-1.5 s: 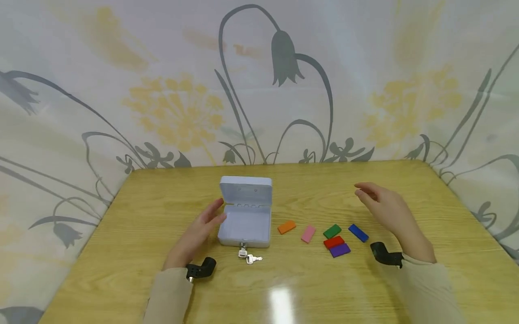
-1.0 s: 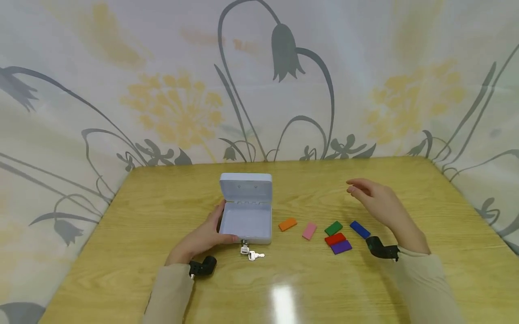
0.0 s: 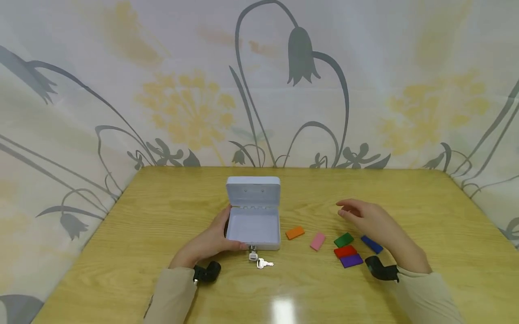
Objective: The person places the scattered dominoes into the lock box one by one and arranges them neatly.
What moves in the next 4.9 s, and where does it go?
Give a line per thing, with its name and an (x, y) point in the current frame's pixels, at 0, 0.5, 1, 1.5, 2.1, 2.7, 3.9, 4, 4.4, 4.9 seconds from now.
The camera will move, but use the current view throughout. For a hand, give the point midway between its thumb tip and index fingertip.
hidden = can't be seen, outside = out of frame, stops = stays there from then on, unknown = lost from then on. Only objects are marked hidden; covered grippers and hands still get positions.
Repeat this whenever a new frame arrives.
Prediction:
pink domino: (318, 241) (318, 241) (318, 241) (318, 240) (319, 238) (311, 226) (272, 215) (269, 215) (256, 217) (244, 218)
right hand: (338, 208) (318, 222) (316, 232) (319, 241) (319, 238) (311, 228) (274, 216) (270, 216) (258, 219) (246, 219)

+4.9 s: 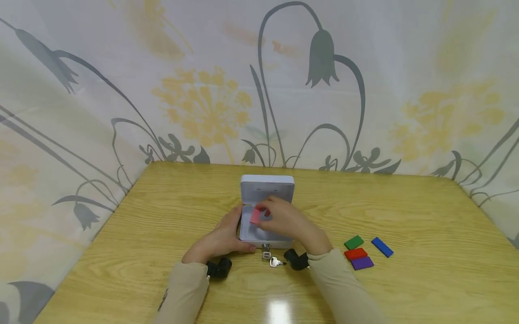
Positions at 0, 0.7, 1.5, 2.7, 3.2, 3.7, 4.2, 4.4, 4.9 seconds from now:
pink domino: (255, 216) (248, 218) stops
right hand: (258, 218) (252, 219) (250, 222) (251, 224) (252, 223) (254, 223) (253, 219) (254, 218) (269, 221)

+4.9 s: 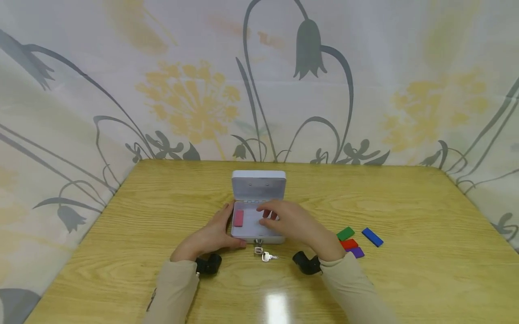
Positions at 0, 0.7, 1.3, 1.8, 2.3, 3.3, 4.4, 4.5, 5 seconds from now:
blue domino: (372, 237) (372, 237) (372, 237) (372, 237) (372, 237) (373, 236) (368, 231) stops
right hand: (261, 217) (286, 210) (295, 210) (326, 209) (358, 220) (369, 235) (366, 230) stops

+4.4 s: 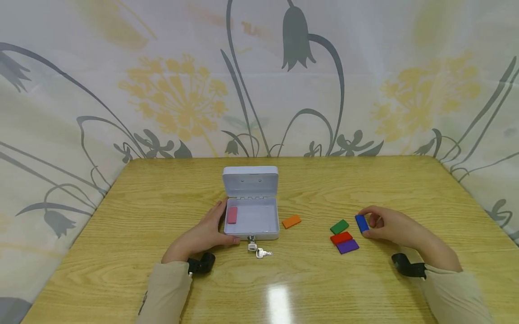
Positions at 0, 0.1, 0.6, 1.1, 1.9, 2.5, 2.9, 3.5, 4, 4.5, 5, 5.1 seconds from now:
blue domino: (362, 224) (361, 223) (359, 221) (355, 213) (331, 206) (302, 202) (295, 204) (281, 208) (267, 208) (253, 207) (246, 208) (244, 208)
right hand: (360, 223) (360, 222) (358, 220) (352, 213) (330, 207) (302, 204) (295, 205) (280, 210) (267, 209) (255, 210) (248, 209) (246, 210)

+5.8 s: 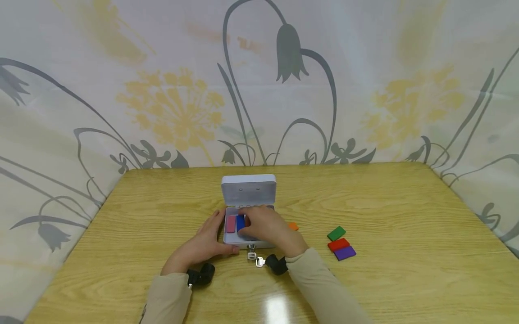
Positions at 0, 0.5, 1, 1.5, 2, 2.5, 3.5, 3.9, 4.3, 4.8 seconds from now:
right hand: (241, 225) (240, 224) (241, 223) (242, 222) (241, 222) (241, 223) (241, 220) (245, 219) (267, 221) (286, 215)

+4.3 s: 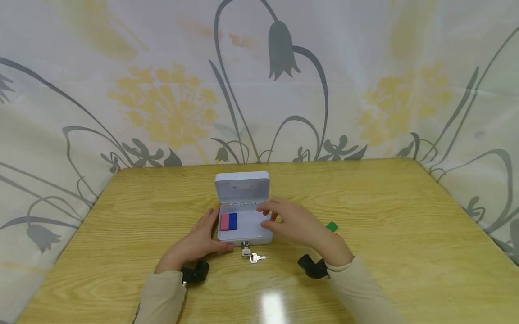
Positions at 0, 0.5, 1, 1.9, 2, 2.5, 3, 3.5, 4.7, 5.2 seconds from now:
orange domino: (285, 224) (285, 224) (285, 224) (281, 225) (281, 225) (282, 223) (285, 222) (286, 221) (283, 218) (276, 212)
right hand: (261, 218) (279, 212) (284, 214) (282, 221) (281, 221) (279, 224) (285, 221) (283, 223) (282, 219) (275, 213)

